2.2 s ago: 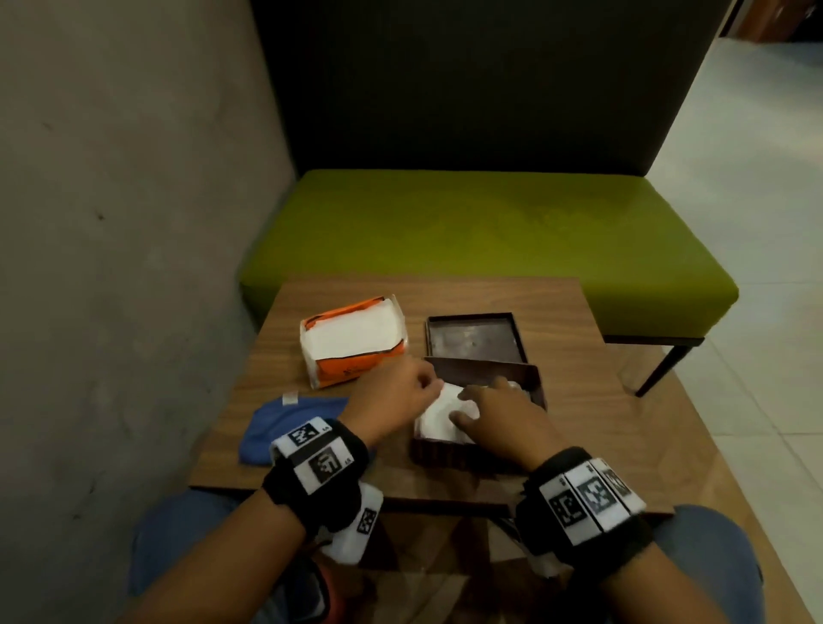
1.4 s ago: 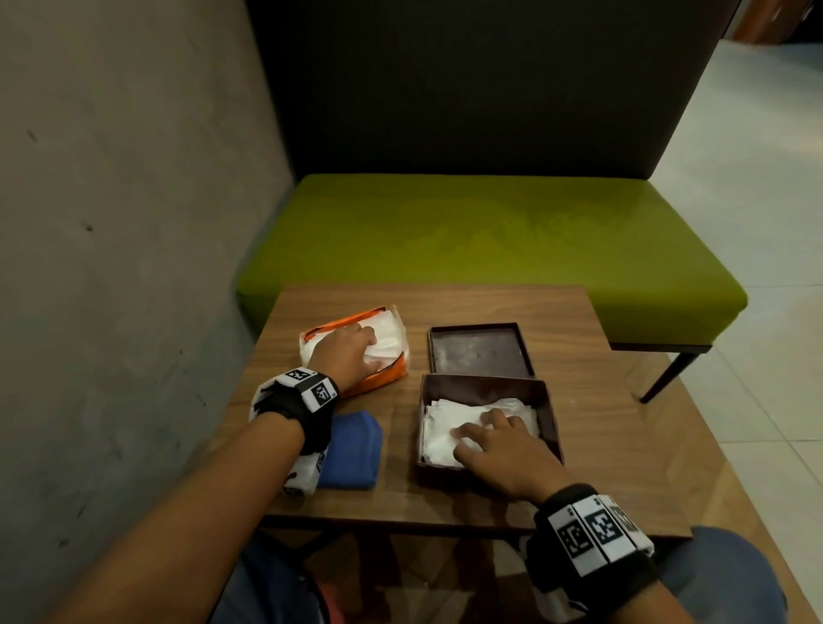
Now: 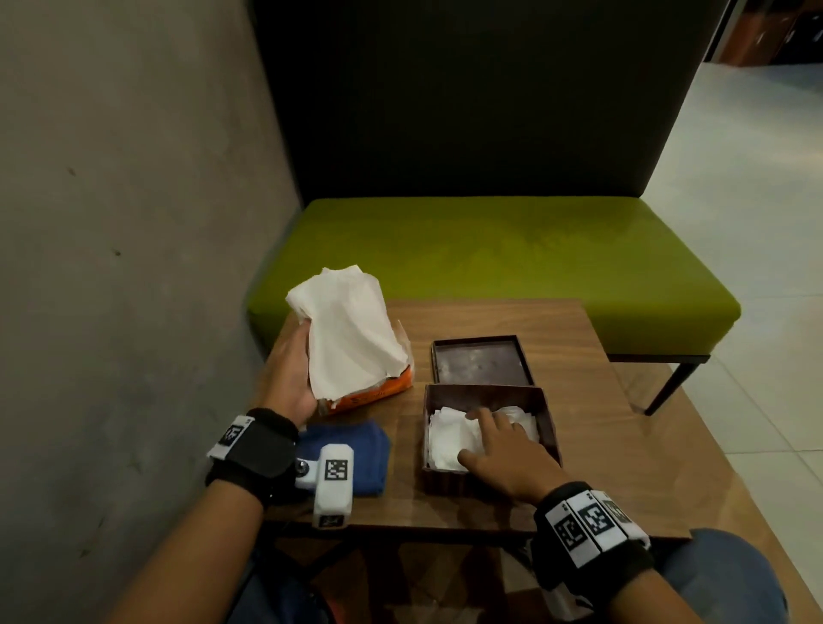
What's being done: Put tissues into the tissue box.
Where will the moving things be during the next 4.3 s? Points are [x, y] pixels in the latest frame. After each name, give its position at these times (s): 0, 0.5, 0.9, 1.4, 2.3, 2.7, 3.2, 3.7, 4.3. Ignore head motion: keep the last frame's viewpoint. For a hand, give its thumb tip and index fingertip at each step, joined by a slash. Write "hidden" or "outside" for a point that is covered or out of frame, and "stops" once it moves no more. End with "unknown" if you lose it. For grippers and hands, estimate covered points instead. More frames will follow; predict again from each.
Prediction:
stack of white tissues: [348, 331] [395, 395] [413, 431] [436, 460] [460, 474] [464, 471] [495, 420] [456, 453] [476, 392]
left hand: [327, 315]/[338, 311] [369, 374]/[383, 364] [379, 387]/[403, 386] [417, 439]/[409, 411] [459, 430]/[447, 412] [468, 438]/[443, 394] [390, 389]/[414, 387] [429, 442]/[429, 406] [347, 393]/[403, 401]
right hand: [460, 450]/[465, 417] [459, 440]/[475, 416] [458, 393]/[445, 413] [472, 425]/[489, 436] [488, 402]/[440, 426] [491, 402]/[447, 405] [493, 408]/[498, 382] [500, 394]/[478, 394] [492, 422]/[495, 386]

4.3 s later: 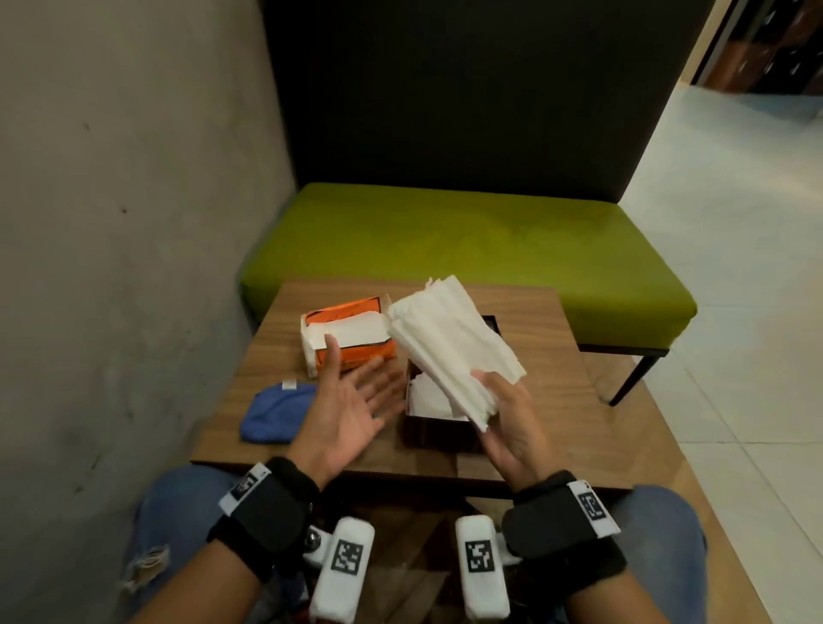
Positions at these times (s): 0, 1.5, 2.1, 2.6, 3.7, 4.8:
stack of white tissues: [454, 347] [461, 386] [455, 387] stops
stack of white tissues: [348, 331] [348, 331] [348, 331] [348, 331] [367, 328] [377, 339]
left hand: [342, 334]/[389, 356] [442, 363]/[438, 358] [440, 387]/[446, 377] [430, 392]/[432, 387] [353, 339]/[348, 330] [347, 312]/[372, 312]
right hand: [467, 374]/[472, 346] [491, 383]/[509, 380] [466, 395]/[454, 379] [457, 398]/[446, 389] [435, 404]/[424, 396] [420, 381]/[435, 334]

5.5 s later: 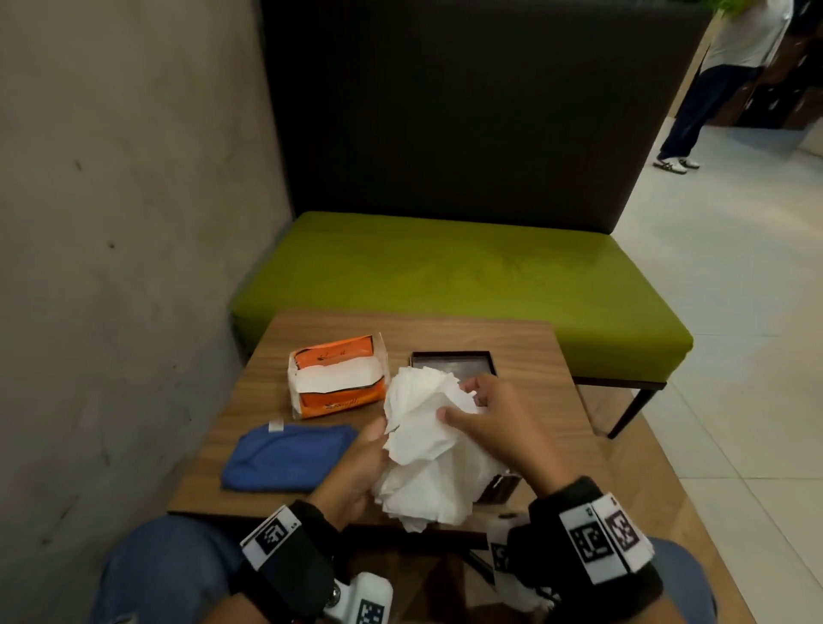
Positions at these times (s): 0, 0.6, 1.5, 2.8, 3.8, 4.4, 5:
stack of white tissues: [431, 446] [423, 444] [431, 460] [417, 431] [444, 450] [456, 434] [449, 418]
left hand: [416, 417]/[425, 410] [430, 437]/[417, 417] [438, 446]/[430, 422] [394, 407]/[419, 410] [461, 432]/[428, 397] [431, 388]/[449, 386] [394, 405]/[408, 385]
right hand: [440, 405]/[454, 388] [463, 444]/[469, 393] [487, 382]/[476, 381] [432, 462]/[420, 446] [426, 425]/[434, 412] [444, 412]/[445, 397] [516, 374]/[490, 374]

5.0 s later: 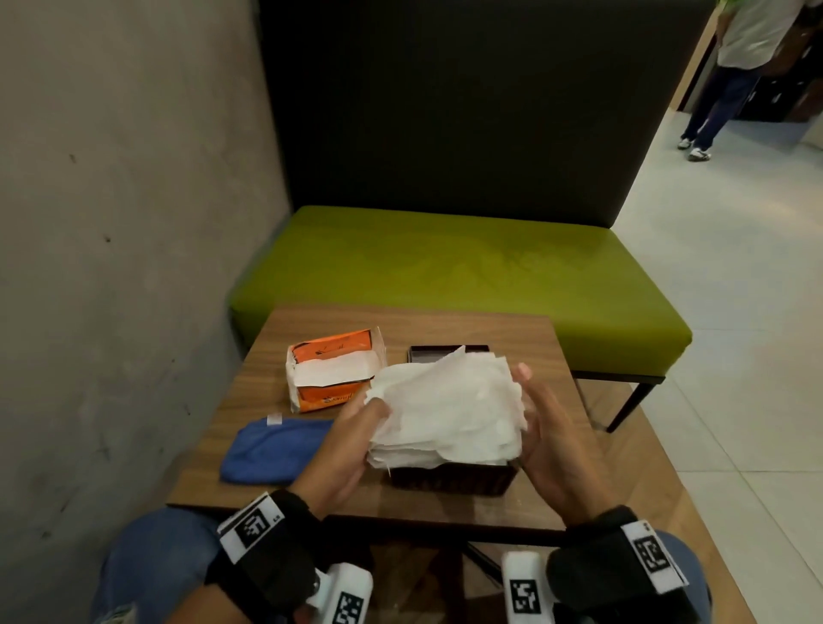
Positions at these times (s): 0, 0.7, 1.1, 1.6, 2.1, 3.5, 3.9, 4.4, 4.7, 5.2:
stack of white tissues: [446, 410] [458, 436] [465, 388] [459, 395] [452, 423] [462, 421] stops
stack of white tissues: [334, 369] [334, 369] [334, 369] [334, 369] [334, 369] [360, 357] [345, 325] [375, 396] [426, 442] [420, 460]
left hand: [391, 398]/[406, 378] [428, 419]/[423, 388] [432, 382]/[431, 352] [396, 423]/[428, 404] [433, 437]/[445, 412] [363, 375]/[344, 366] [344, 322]/[342, 321] [378, 386]/[376, 368] [432, 401]/[435, 390] [434, 409]/[436, 395]
right hand: [512, 367]/[488, 367] [466, 426]/[477, 383] [497, 401]/[497, 346] [485, 433]/[473, 409] [460, 432]/[443, 410] [438, 446]/[431, 416] [438, 446]/[433, 416] [437, 392]/[451, 366] [419, 387]/[405, 396] [440, 391]/[425, 388]

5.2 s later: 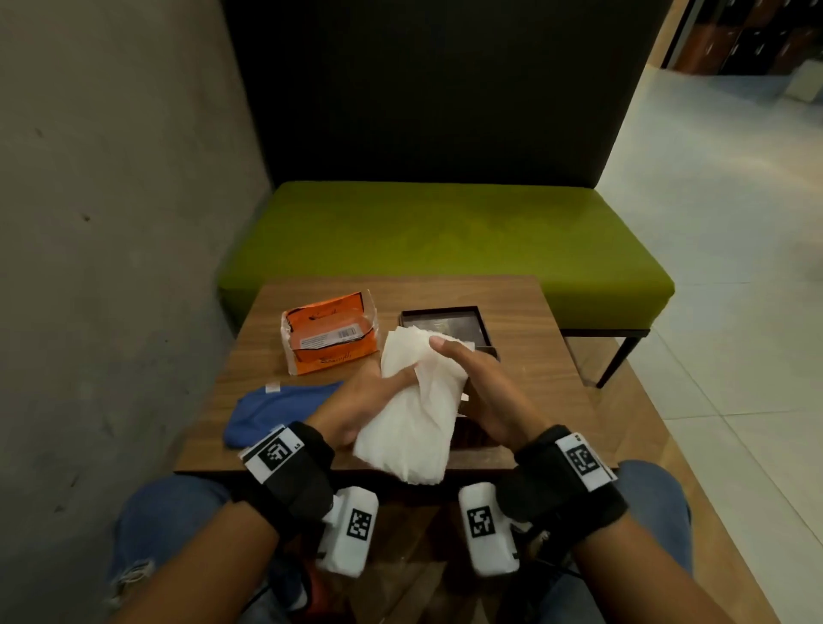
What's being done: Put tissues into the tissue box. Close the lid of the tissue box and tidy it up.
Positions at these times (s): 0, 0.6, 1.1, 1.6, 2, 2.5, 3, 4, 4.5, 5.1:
dark brown box lid: [445, 327] [445, 327] [445, 327] [445, 327] [445, 327] [447, 326] [428, 286] [459, 369] [458, 373] [448, 371]
stack of white tissues: [415, 404] [409, 380] [439, 361] [443, 382] [437, 387] [450, 381] [450, 381] hidden hidden hidden
left hand: [426, 358]/[428, 347] [384, 355]/[386, 344] [407, 356]/[401, 334] [421, 364]/[407, 339] [425, 386]/[430, 371] [384, 354]/[412, 352] [406, 302]/[411, 287] [411, 323]/[412, 341] [419, 324]/[419, 315] [412, 342]/[402, 322]
right hand: [431, 340]/[417, 340] [444, 366]/[432, 352] [470, 353]/[475, 334] [474, 378]/[494, 331] [437, 401]/[432, 377] [443, 420]/[420, 384] [447, 420]/[424, 389] [512, 348]/[515, 351] [505, 352]/[516, 330] [471, 355]/[491, 328]

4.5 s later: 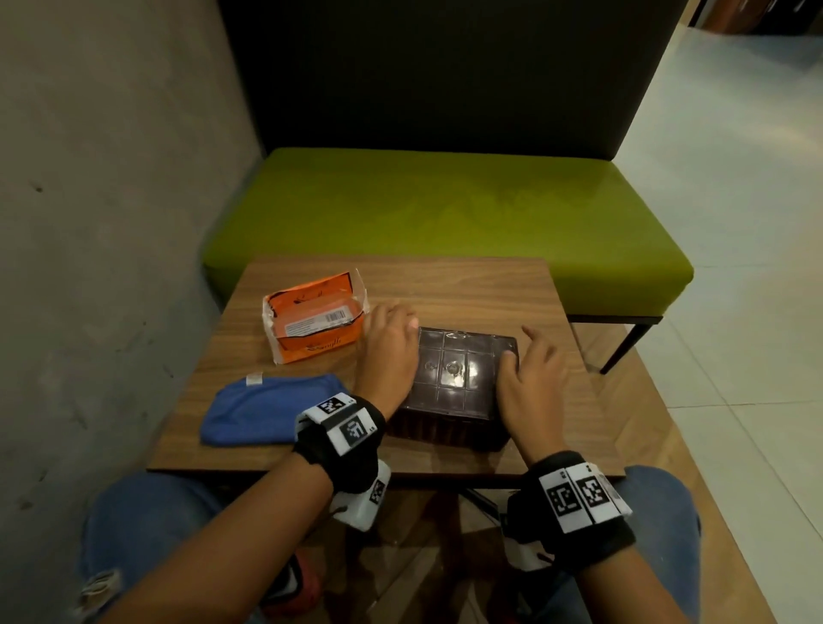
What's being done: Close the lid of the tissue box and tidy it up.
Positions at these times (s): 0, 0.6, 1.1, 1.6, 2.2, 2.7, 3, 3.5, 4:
dark brown woven tissue box: [453, 392] [453, 392] [445, 361] [442, 359] [440, 366] stops
dark brown box lid: [455, 372] [443, 371] [442, 353] hidden hidden hidden hidden hidden hidden
left hand: [413, 316]/[414, 306] [406, 336]/[395, 312] [396, 286]/[401, 301] [393, 392]/[400, 333] [446, 339]/[438, 335] [433, 334]/[436, 335] [437, 351]/[441, 343] [444, 333]/[440, 331] [422, 361]/[398, 311]
right hand: [508, 350]/[522, 325] [470, 352]/[494, 321] [511, 302]/[486, 326] [468, 400]/[496, 332] [417, 368]/[468, 307] [415, 370]/[467, 307] [417, 368]/[468, 306] [418, 370]/[471, 305] [445, 382]/[485, 331]

